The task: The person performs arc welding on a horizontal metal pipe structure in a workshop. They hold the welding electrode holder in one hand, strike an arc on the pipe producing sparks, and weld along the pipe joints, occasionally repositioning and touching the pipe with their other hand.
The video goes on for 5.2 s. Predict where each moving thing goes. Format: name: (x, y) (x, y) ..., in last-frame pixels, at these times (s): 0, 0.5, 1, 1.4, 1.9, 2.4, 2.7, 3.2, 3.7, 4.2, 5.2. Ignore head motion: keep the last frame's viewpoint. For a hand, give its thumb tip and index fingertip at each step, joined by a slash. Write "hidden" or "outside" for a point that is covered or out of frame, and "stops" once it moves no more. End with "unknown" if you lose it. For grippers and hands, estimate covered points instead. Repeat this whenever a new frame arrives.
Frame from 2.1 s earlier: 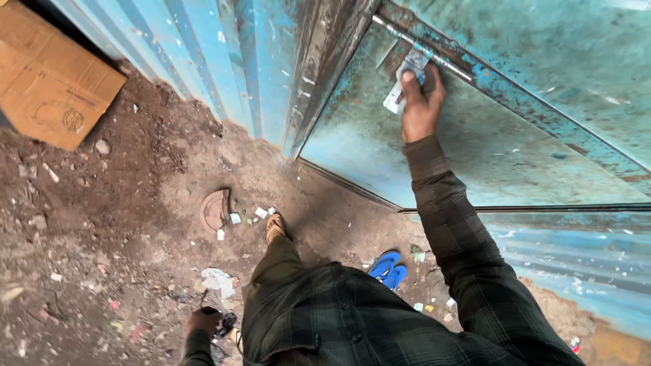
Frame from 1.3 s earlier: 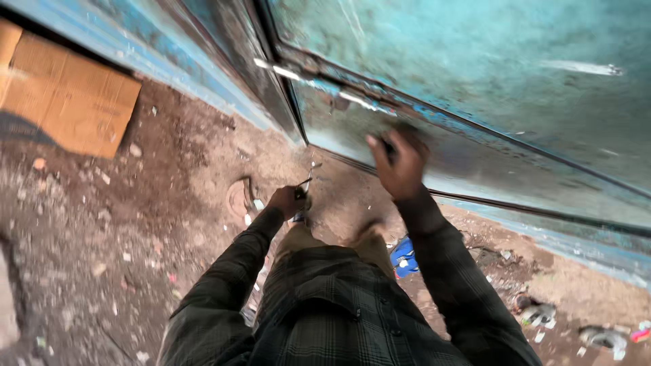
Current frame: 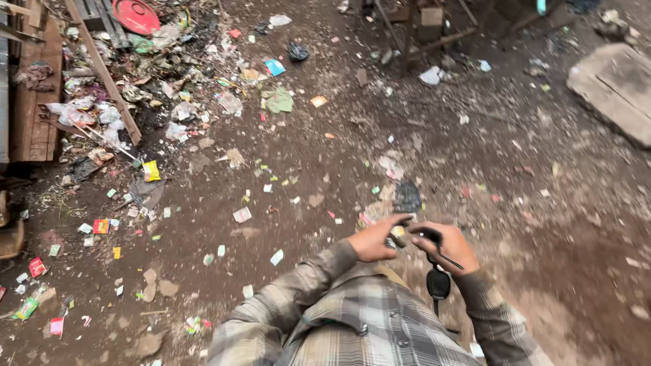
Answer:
dark sunglasses: (436, 269) (383, 131) (369, 16) outside outside outside outside outside outside outside outside
small white paper packet: (396, 236) (365, 105) (343, 10) outside outside outside outside outside outside outside outside
left hand: (395, 255)/(406, 216) (357, 126)/(354, 88) (346, 14)/(344, 13) outside outside outside outside outside outside outside outside
right hand: (416, 242)/(416, 234) (356, 124)/(351, 114) (350, 7)/(348, 1) outside outside outside outside outside outside outside outside

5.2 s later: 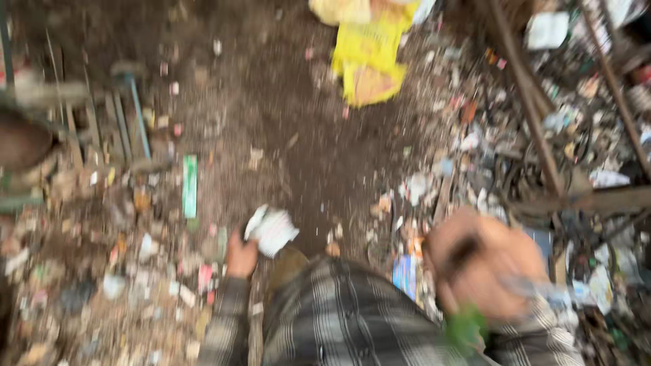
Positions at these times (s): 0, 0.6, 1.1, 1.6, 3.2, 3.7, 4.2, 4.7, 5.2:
dark sunglasses: (463, 259) (405, 1) outside outside hidden hidden hidden hidden hidden
small white paper packet: (271, 230) (222, 156) hidden hidden hidden hidden hidden hidden hidden
left hand: (256, 237)/(246, 221) (219, 150)/(204, 138) outside outside unknown
right hand: (458, 268)/(430, 248) outside outside outside unknown

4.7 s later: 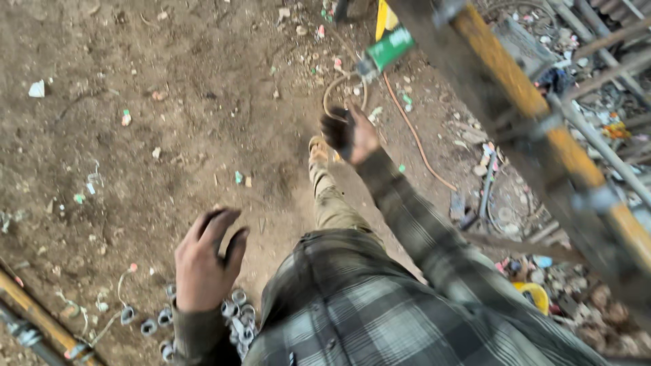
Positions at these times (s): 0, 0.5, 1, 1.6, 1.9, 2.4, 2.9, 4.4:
welding electrode holder with rod and cable: hidden (340, 2) (310, 84) (418, 248) (463, 356) outside outside (503, 362)
long rusty pipe with collars: (539, 127) (539, 127) (539, 127) (539, 127) (539, 127) (496, 128) (454, 109) hidden
left hand: (242, 235)/(234, 218) (235, 275)/(226, 273) (200, 110)/(195, 101) (305, 158)/(313, 148) (383, 174)/(390, 162) (539, 197)/(580, 180) (501, 180)/(532, 165) unknown
right hand: (350, 92)/(329, 103) outside (283, 84)/(283, 87) (387, 250)/(412, 250) (438, 335)/(454, 333) outside outside outside/(503, 363)

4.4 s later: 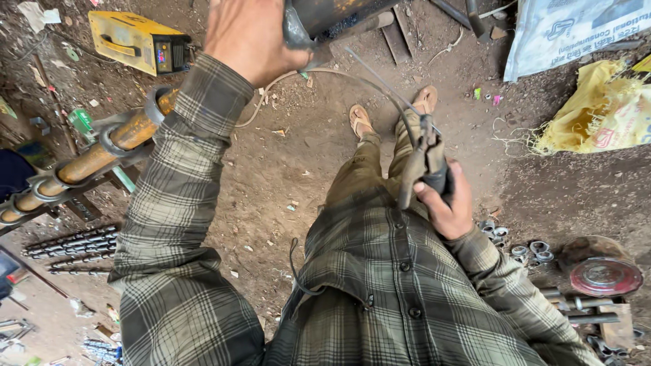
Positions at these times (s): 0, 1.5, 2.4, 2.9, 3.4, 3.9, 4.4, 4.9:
welding electrode holder with rod and cable: (428, 166) (391, 151) (389, 144) (388, 141) (387, 137) (537, 81) outside outside
long rusty pipe with collars: hidden hidden (146, 119) (145, 119) (149, 117) (160, 111) (163, 114) (167, 115)
right hand: (421, 187)/(434, 162) (383, 172)/(389, 154) (380, 173)/(387, 148) (379, 171)/(387, 144) (378, 169)/(385, 143) (514, 127)/(552, 78) (489, 13)/outside outside

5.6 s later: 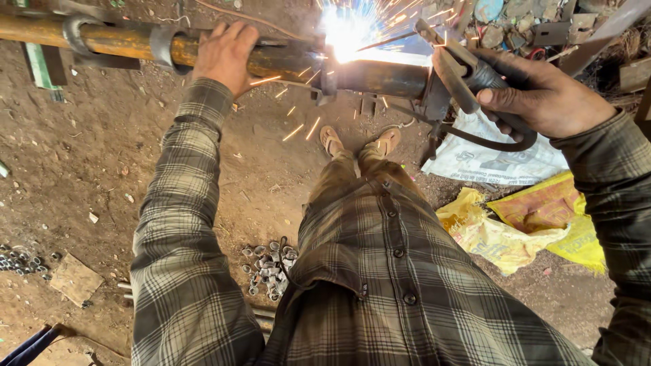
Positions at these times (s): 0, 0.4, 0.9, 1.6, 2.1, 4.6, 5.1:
welding electrode holder with rod and cable: (468, 71) (458, 127) (398, 167) (390, 149) (392, 148) (238, 147) (228, 131)
long rusty pipe with collars: (165, 46) (174, 38) (196, 24) (189, 7) stops
left hand: (268, 76)/(252, 37) (269, 70)/(262, 28) (281, 41)/(282, 17) (274, 224)/(264, 206) (270, 197)/(259, 182) (16, 60)/(7, 48) unknown
right hand: (482, 100)/(470, 53) (447, 159)/(481, 108) (386, 189)/(420, 156) (381, 173)/(411, 138) (384, 171)/(415, 137) (227, 146)/(242, 137) (217, 135)/(233, 126)

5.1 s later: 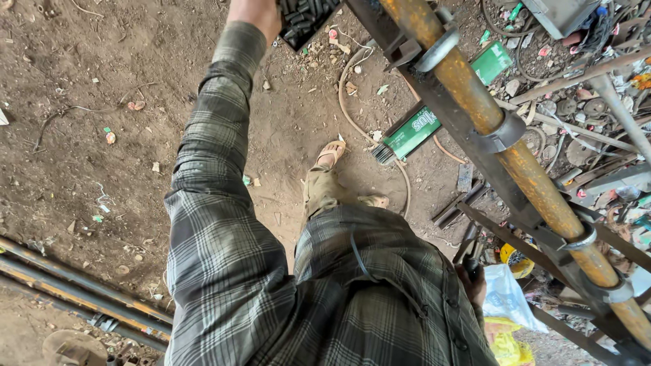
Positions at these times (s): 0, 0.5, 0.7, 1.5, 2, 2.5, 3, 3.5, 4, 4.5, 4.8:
welding electrode holder with rod and cable: (470, 259) (451, 277) (451, 275) (445, 289) (435, 302) (438, 301) (444, 309) outside (581, 358) (606, 348) (606, 339)
small dark metal piece: hidden (275, 1) outside (562, 167) (610, 284) (600, 271) (595, 268) (593, 263) hidden hidden hidden
right hand: (453, 252)/(464, 249) (443, 264)/(450, 266) (441, 266)/(449, 267) (439, 287)/(445, 287) (432, 301)/(432, 303) (435, 301)/(436, 303) (440, 311)/(440, 311) outside outside (587, 358)/(627, 355) (588, 350)/(629, 347)

